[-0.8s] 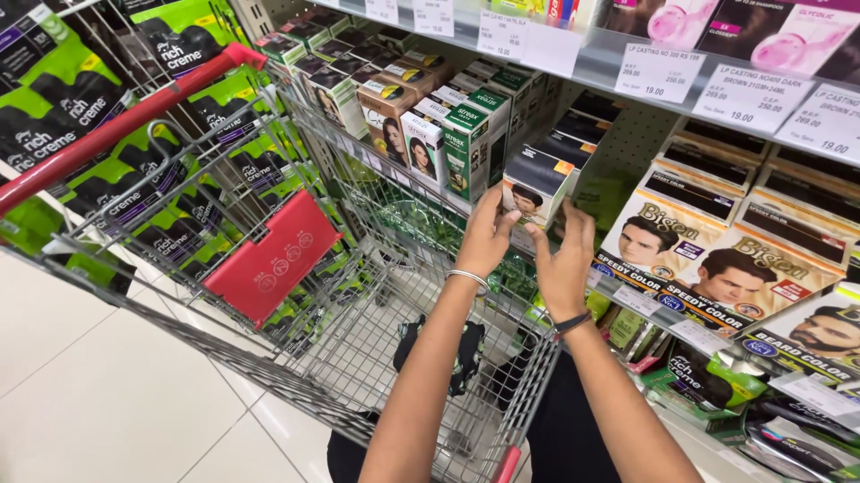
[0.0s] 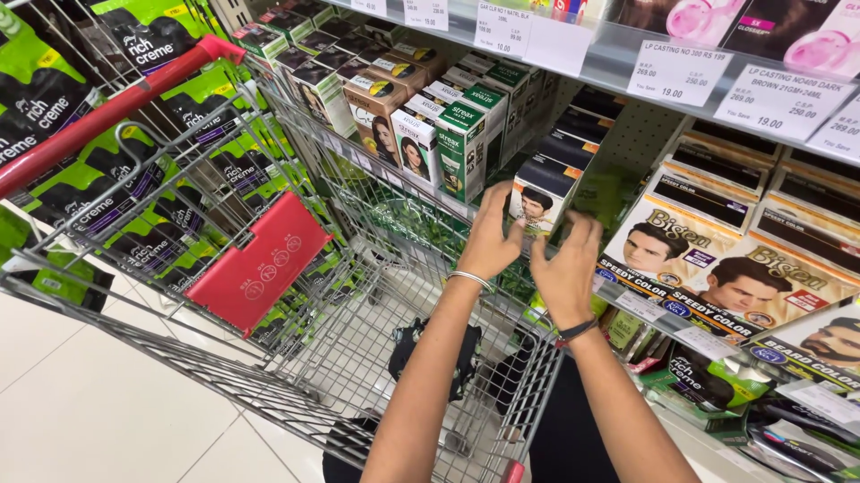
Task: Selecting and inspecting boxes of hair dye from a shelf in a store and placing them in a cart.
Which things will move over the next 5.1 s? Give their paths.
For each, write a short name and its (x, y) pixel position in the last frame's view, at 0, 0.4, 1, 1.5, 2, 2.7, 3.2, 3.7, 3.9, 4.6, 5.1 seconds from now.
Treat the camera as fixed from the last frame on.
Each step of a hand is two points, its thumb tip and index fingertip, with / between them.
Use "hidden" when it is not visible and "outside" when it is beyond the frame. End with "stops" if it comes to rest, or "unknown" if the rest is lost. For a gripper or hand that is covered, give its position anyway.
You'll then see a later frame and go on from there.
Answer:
black-topped men's hair dye box: (537, 201) (546, 203) (548, 203) (552, 211) (552, 215) (555, 213) (560, 221) (538, 225) stops
black floral cloth: (438, 357) (438, 357) (438, 357) (438, 357) (438, 357) (438, 357) (438, 357) (438, 357) (438, 357) (444, 386) (444, 353)
left hand: (518, 220)/(515, 180) (529, 211)/(524, 170) (533, 209)/(539, 183) (533, 144)/(562, 142) (549, 151)/(565, 155) (529, 164)/(563, 177) (533, 187)/(549, 198) (521, 196)/(530, 199) (472, 242)/(475, 241) (420, 368)/(417, 362) (429, 312)/(425, 292)
right hand: (537, 234)/(569, 212) (539, 234)/(589, 195) (547, 231)/(579, 197) (621, 177)/(626, 162) (620, 178)/(603, 165) (615, 203)/(588, 185) (595, 207)/(573, 195) (582, 218)/(580, 204) (502, 275)/(512, 258) (435, 360)/(430, 350) (439, 325)/(434, 312)

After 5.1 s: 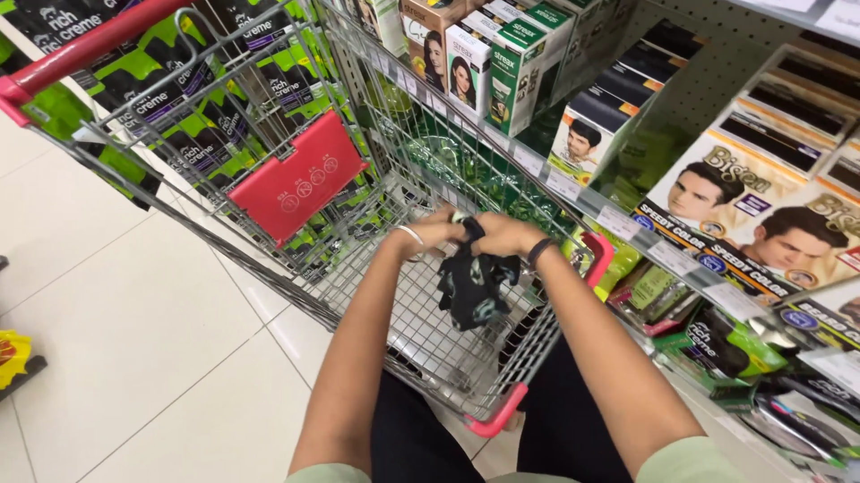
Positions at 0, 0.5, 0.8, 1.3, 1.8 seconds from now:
black floral cloth: (474, 279) (501, 274) (527, 249) (602, 319) (577, 306)
left hand: (464, 238)/(460, 219) (490, 285)/(500, 282) (512, 256)/(521, 252) (568, 309)/(571, 264) (571, 346)/(599, 295)
right hand: (473, 253)/(468, 240) (485, 225)/(487, 217) (505, 213)/(530, 213) (680, 331)/(704, 361) (614, 318)/(610, 326)

